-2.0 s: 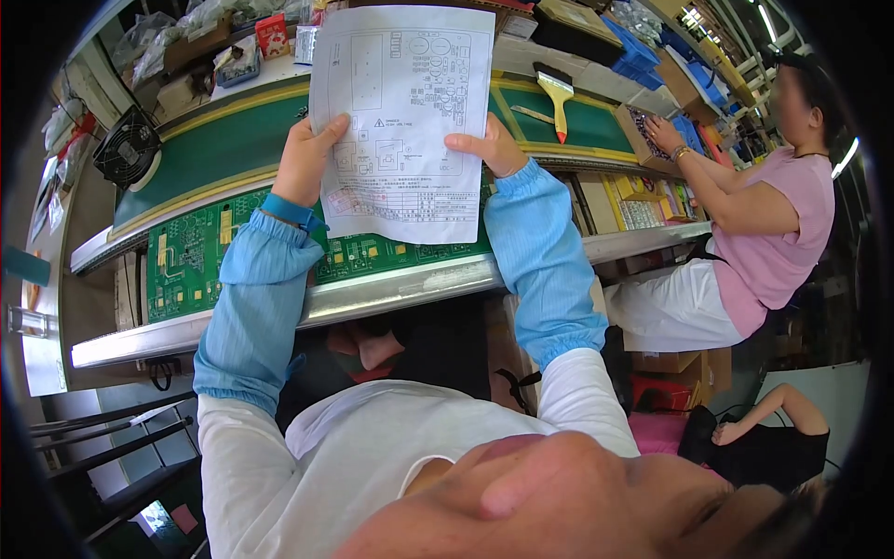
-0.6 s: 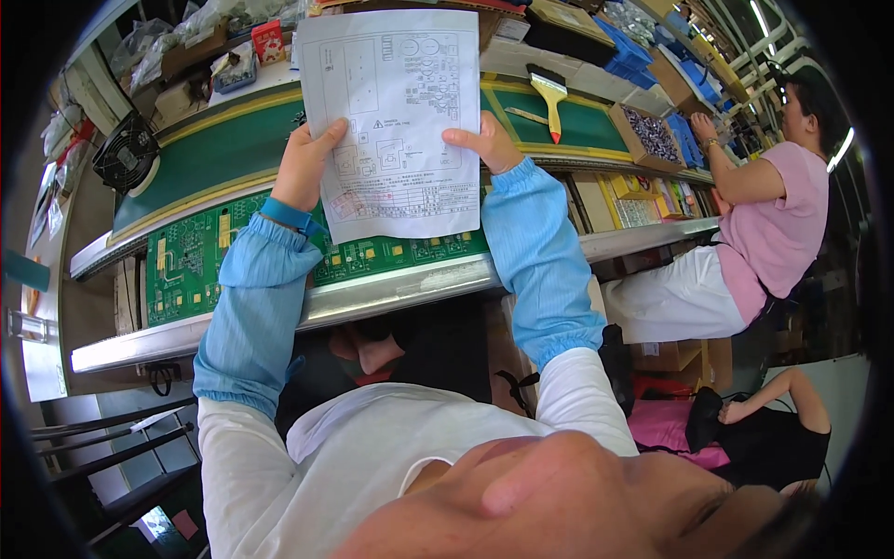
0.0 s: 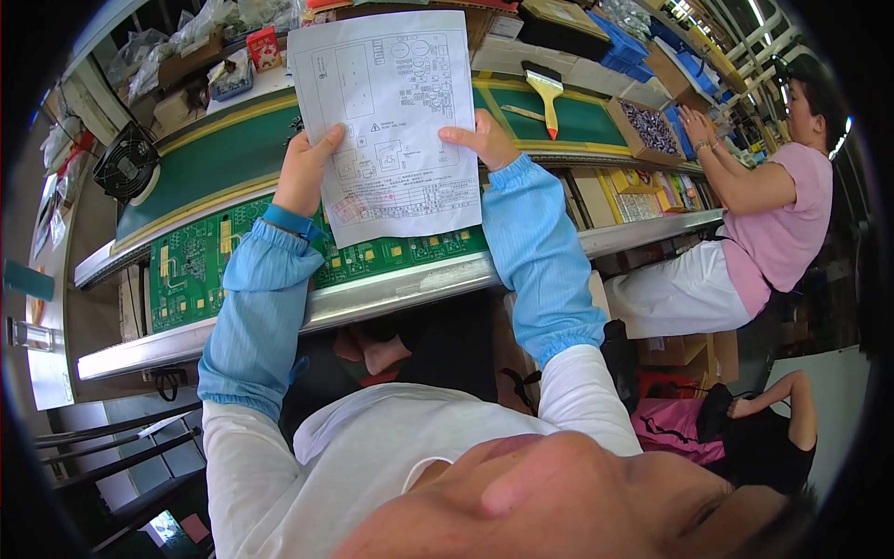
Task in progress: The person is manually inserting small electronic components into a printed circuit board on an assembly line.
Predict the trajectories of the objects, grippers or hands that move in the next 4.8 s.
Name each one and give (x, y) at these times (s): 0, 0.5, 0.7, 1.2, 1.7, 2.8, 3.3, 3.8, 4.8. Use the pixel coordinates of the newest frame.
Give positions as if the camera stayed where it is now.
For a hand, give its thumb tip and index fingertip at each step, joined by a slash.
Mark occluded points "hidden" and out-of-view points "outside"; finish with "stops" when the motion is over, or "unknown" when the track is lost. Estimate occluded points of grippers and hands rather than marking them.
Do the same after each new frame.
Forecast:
white printed circuit diagram sheet: (390, 127) (393, 128) (395, 127) (391, 128) (391, 127) (393, 127) (394, 128) (397, 128) (407, 118)
left hand: (339, 128)/(348, 127) (341, 128)/(349, 126) (344, 129)/(351, 127) (344, 129)/(350, 127) (344, 128)/(351, 126) (345, 128)/(352, 127) (346, 129)/(351, 127) (345, 129)/(351, 128) (333, 131)/(309, 82)

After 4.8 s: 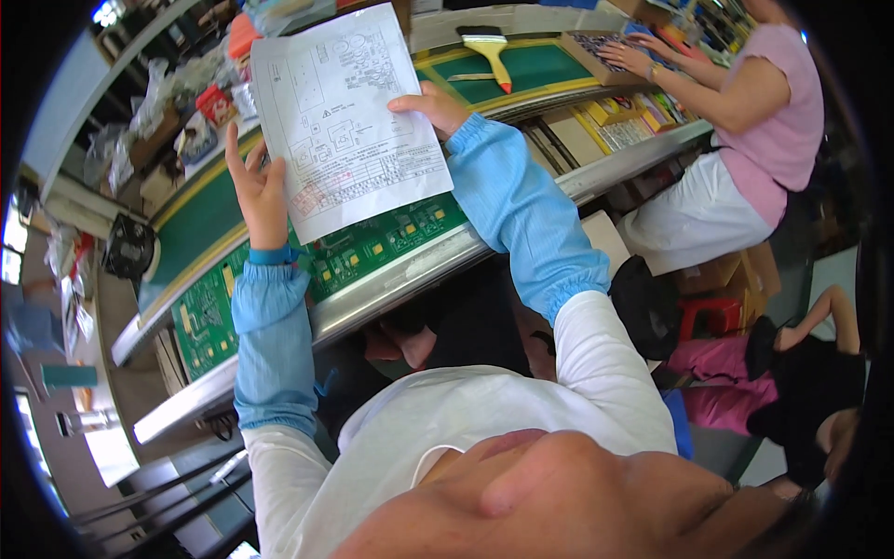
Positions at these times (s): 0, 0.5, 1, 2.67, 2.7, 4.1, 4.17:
white printed circuit diagram sheet: (349, 123) (434, 80) (439, 64) (390, 82) stops
yellow-handled paintbrush: (487, 49) (487, 49) (547, 25) (421, 66) stops
left hand: (283, 160)/(248, 126) (383, 122)/(374, 75) (414, 100)/(403, 63) (280, 184)/(279, 181) (281, 185)/(279, 181) (268, 189)/(266, 182) (269, 187)/(265, 181)
right hand: (386, 104)/(376, 99) (492, 64)/(505, 65) (532, 53)/(540, 58) (343, 132)/(337, 130) (342, 133)/(336, 131) (352, 143)/(351, 138) (351, 143)/(349, 139)

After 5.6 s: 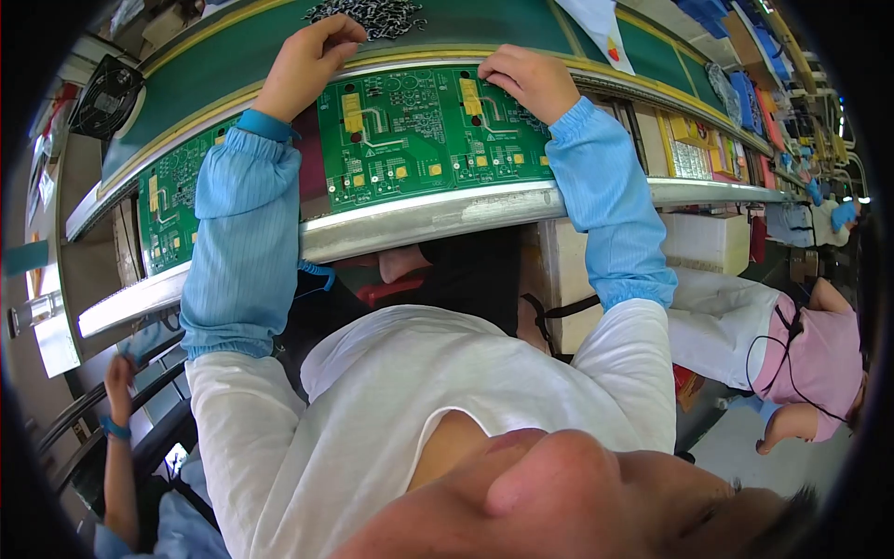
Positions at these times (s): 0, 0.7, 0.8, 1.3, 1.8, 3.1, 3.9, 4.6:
left hand: (354, 47)/(361, 37) (355, 40)/(366, 38) (357, 42)/(366, 40) (370, 62)/(374, 59) (370, 70)/(376, 61) (369, 74)/(376, 69) (293, 34)/(293, 28) (337, 33)/(335, 30)
right hand: (491, 79)/(487, 70) (477, 50)/(468, 38) (456, 33)/(446, 21) (427, 26)/(432, 21) (440, 24)/(436, 26) (455, 29)/(447, 26) (470, 28)/(464, 22) (502, 52)/(501, 44)

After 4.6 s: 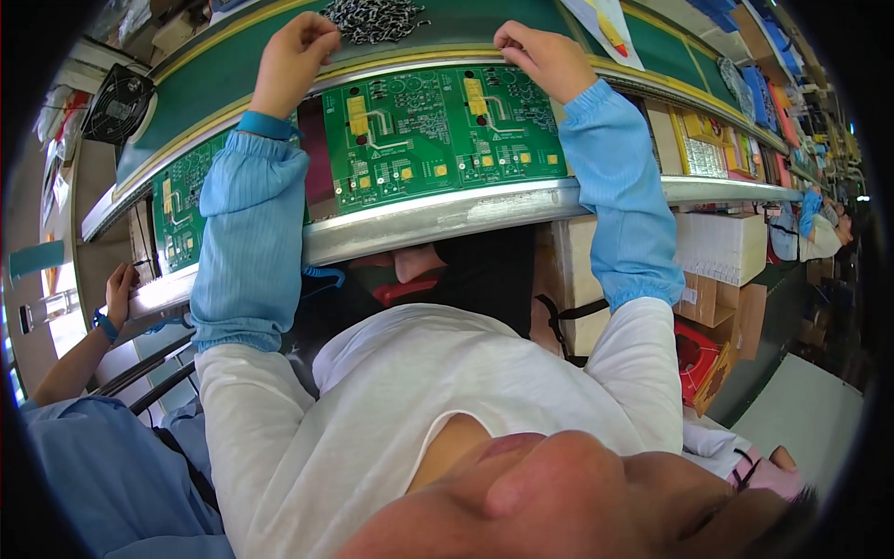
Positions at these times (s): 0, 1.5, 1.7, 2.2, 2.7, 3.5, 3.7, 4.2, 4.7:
left hand: (337, 38)/(335, 35) (348, 42)/(361, 37) (348, 44)/(357, 40) (353, 57)/(356, 55) (356, 74)/(355, 66) (377, 80)/(377, 75) stops
right hand: (503, 50)/(501, 41) (495, 68)/(492, 61) (495, 68)/(493, 59) (493, 70)/(488, 64) (503, 70)/(492, 65) (507, 59)/(503, 54) (508, 57)/(503, 52) unknown

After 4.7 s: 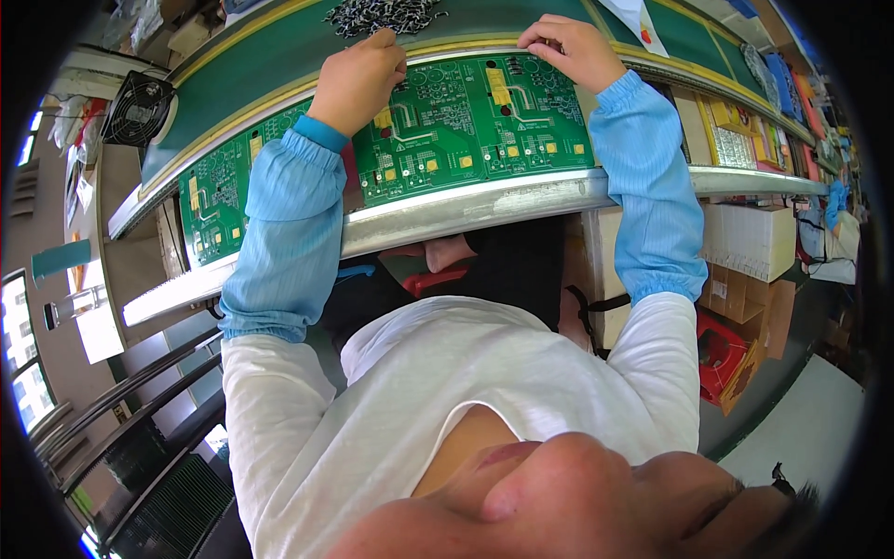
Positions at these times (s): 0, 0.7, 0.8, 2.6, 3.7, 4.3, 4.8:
left hand: (398, 72)/(396, 71) (388, 69)/(391, 66) (386, 68)/(389, 65) (427, 61)/(437, 31) (397, 42)/outside (368, 42)/outside (379, 38)/outside
right hand: (530, 47)/(525, 41) (531, 50)/(526, 41) (533, 52)/(527, 41) (401, 70)/(389, 33) (373, 59)/(343, 23) (355, 78)/(330, 38) (352, 73)/(326, 35)

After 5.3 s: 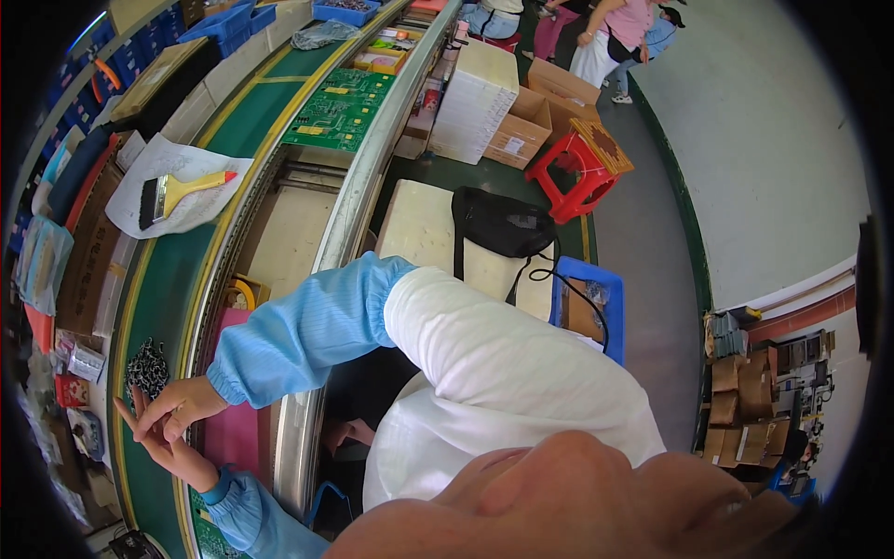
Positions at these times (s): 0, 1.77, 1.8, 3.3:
left hand: (157, 418)/(120, 399) (185, 403)/(159, 381) (184, 403)/(160, 381) (185, 398)/(162, 373)
right hand: (174, 442)/(145, 440) (156, 410)/(153, 419) stops

